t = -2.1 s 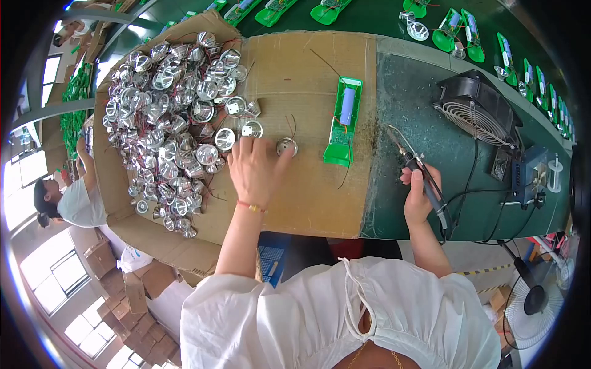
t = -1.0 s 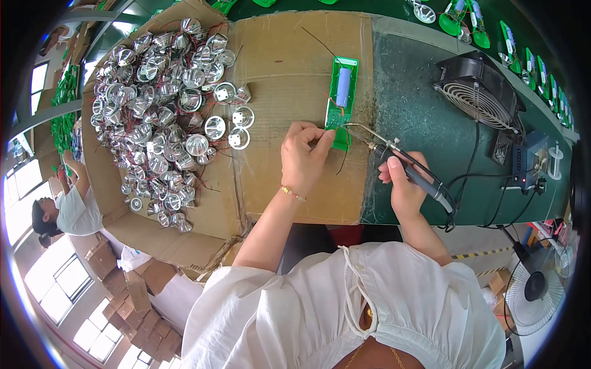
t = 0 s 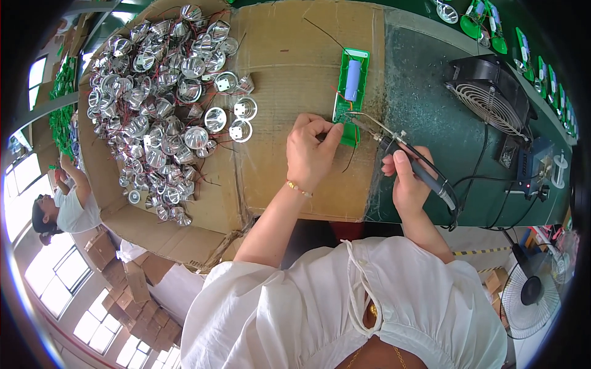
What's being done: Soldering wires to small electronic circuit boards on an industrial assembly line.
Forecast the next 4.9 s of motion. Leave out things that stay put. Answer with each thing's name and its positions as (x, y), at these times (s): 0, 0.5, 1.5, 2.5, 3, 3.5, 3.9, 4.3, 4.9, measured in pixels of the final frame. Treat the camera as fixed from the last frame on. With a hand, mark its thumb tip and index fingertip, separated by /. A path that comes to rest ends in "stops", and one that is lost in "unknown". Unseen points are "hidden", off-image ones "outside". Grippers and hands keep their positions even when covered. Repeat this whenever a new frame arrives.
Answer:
soldering iron with solder feeder: (409, 161) (405, 158) (443, 158) (444, 152) (427, 166) (416, 175) (410, 170) (402, 164) (406, 163)
green housing with battery and circuit board: (350, 96) (350, 96) (371, 70) (444, 3) stops
silver LED reflector with wires: hidden hidden (376, 129) (426, 10) stops
silver LED reflector with wires: (245, 84) (245, 84) (245, 84) (245, 84) (278, 118) (311, 155) hidden hidden hidden
left hand: (339, 126)/(335, 130) (338, 125)/(335, 130) (345, 108)/(346, 117) (343, 118)/(318, 82) (275, 103)/(266, 88) (316, 132)/(307, 120) (331, 134)/(326, 133) (331, 129)/(328, 130) (331, 127)/(327, 131)
right hand: (399, 150)/(399, 147) (394, 150)/(396, 147) (441, 154)/(439, 149) (446, 151)/(444, 147) (428, 164)/(428, 158) (408, 170)/(410, 165) (399, 165)/(402, 160) (389, 155)/(392, 151) (400, 155)/(400, 151)

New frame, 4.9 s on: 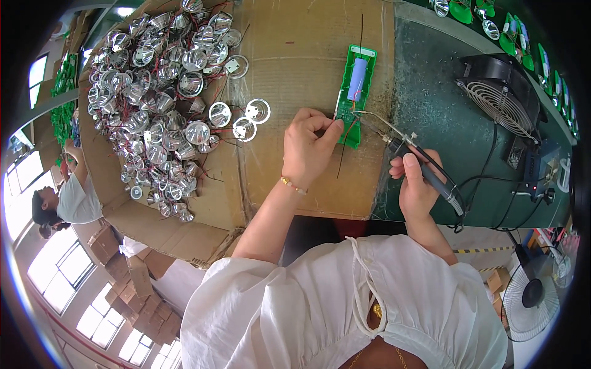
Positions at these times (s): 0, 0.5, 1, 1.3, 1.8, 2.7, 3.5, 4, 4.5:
left hand: (338, 122)/(335, 126) (340, 122)/(336, 125) (340, 124)/(336, 125) (344, 127)/(341, 125) (340, 128)/(337, 133) (346, 124)/(336, 131) (345, 124)/(333, 133) (348, 133)/(341, 135) (350, 133)/(342, 136)

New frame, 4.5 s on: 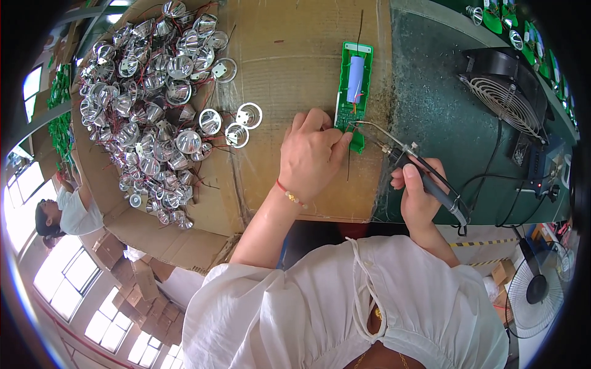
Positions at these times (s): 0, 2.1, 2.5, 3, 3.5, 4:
soldering iron with solder feeder: (418, 172) (454, 150) (434, 164) (423, 182) (419, 173) (421, 173)
silver LED reflector with wires: hidden hidden hidden (316, 159) (326, 145) (325, 144)
silver LED reflector with wires: hidden hidden (217, 15) (247, 7) stops
left hand: (346, 136)/(338, 138) (309, 109)/(294, 85) (231, 40)/(228, 41) (336, 145)/(331, 144) (344, 135)/(336, 137) (345, 134)/(337, 137)
right hand: (409, 165)/(412, 161) (452, 150)/(451, 146) (435, 161)/(435, 155) (412, 177)/(417, 171) (407, 165)/(410, 160) (415, 169)/(417, 163)

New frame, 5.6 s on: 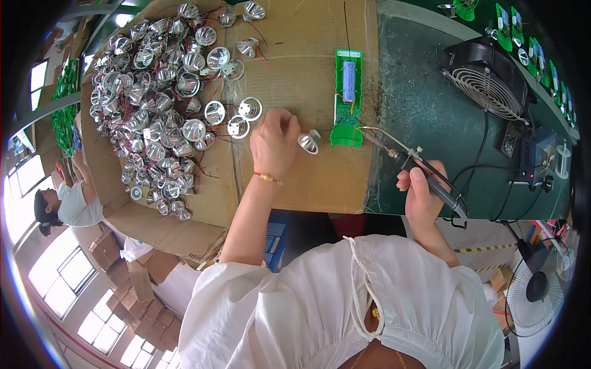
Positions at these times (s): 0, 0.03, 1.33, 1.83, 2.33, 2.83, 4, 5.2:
soldering iron with solder feeder: (418, 171) (419, 171) (417, 166) (435, 165) (446, 171) (444, 158) (403, 152) (407, 149)
green housing with battery and circuit board: (347, 98) (347, 98) (347, 98) (346, 96) outside (466, 0) stops
green housing with battery and circuit board: hidden hidden hidden hidden outside (351, 57) (349, 81) (349, 81)
silver LED reflector with wires: (308, 141) (311, 144) (326, 136) (337, 158) (439, 9) (442, 3) stops
silver LED reflector with wires: (254, 11) (254, 11) (254, 11) (254, 11) (254, 11) (254, 11) (304, 123) (304, 124)
left hand: (295, 120)/(290, 121) (297, 121)/(292, 120) (343, 128)/(337, 130) (332, 139)/(329, 141) outside (355, 91)/(350, 51) (321, 111)/(315, 110) (325, 112)/(322, 108)
right hand: (414, 168)/(416, 162) (414, 168)/(417, 162) (413, 163)/(416, 157) (430, 160)/(431, 157) (441, 164)/(443, 164) (442, 152)/(441, 151) (391, 146)/(397, 142) (399, 141)/(400, 138)

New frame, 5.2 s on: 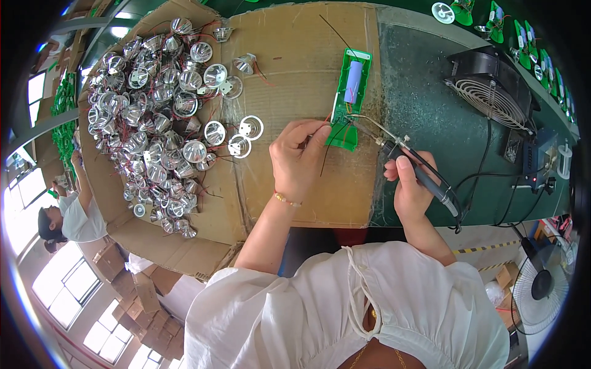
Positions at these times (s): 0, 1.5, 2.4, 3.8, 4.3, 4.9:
soldering iron with solder feeder: (410, 164) (406, 168) (439, 164) (412, 170) (419, 170) (437, 169)
silver LED reflector with wires: (306, 142) (317, 142) hidden (327, 140) (327, 139) (409, 58)
left hand: (327, 129)/(324, 125) (336, 136)/(335, 131) (321, 129)/(314, 119) (339, 135)/(334, 134) (340, 134)/(336, 133) (328, 137)/(323, 132)
right hand: (402, 156)/(403, 152) (397, 159)/(401, 157) (436, 162)/(436, 159) (403, 164)/(407, 160) (413, 165)/(415, 160) (431, 164)/(431, 161)

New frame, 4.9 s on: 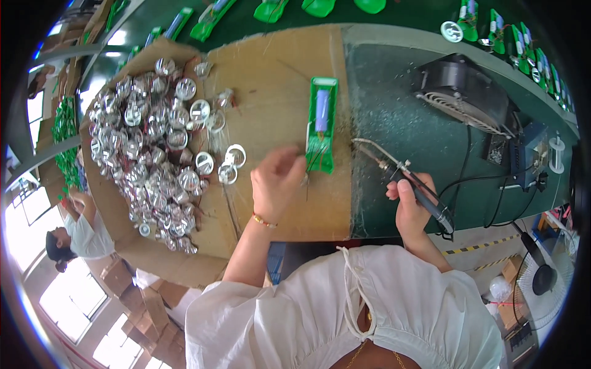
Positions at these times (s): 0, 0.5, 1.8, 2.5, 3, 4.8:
soldering iron with solder feeder: (409, 183) (422, 185) (394, 180) (378, 166) (383, 163) hidden
green housing with battery and circuit board: (320, 125) outside (408, 10) stops
silver LED reflector with wires: (367, 81) (416, 26) (383, 22) stops
silver LED reflector with wires: (224, 99) (224, 99) (224, 99) (295, 157) (296, 155) hidden
left hand: (303, 162)/(299, 157) outside (217, 112)/(213, 106) (305, 143)/(301, 145) (307, 143)/(304, 145) (309, 139)/(305, 144)
right hand: (402, 179)/(404, 175) (416, 181)/(419, 180) (388, 177)/(390, 172) (366, 160)/(371, 155) (373, 158)/(377, 154) unknown

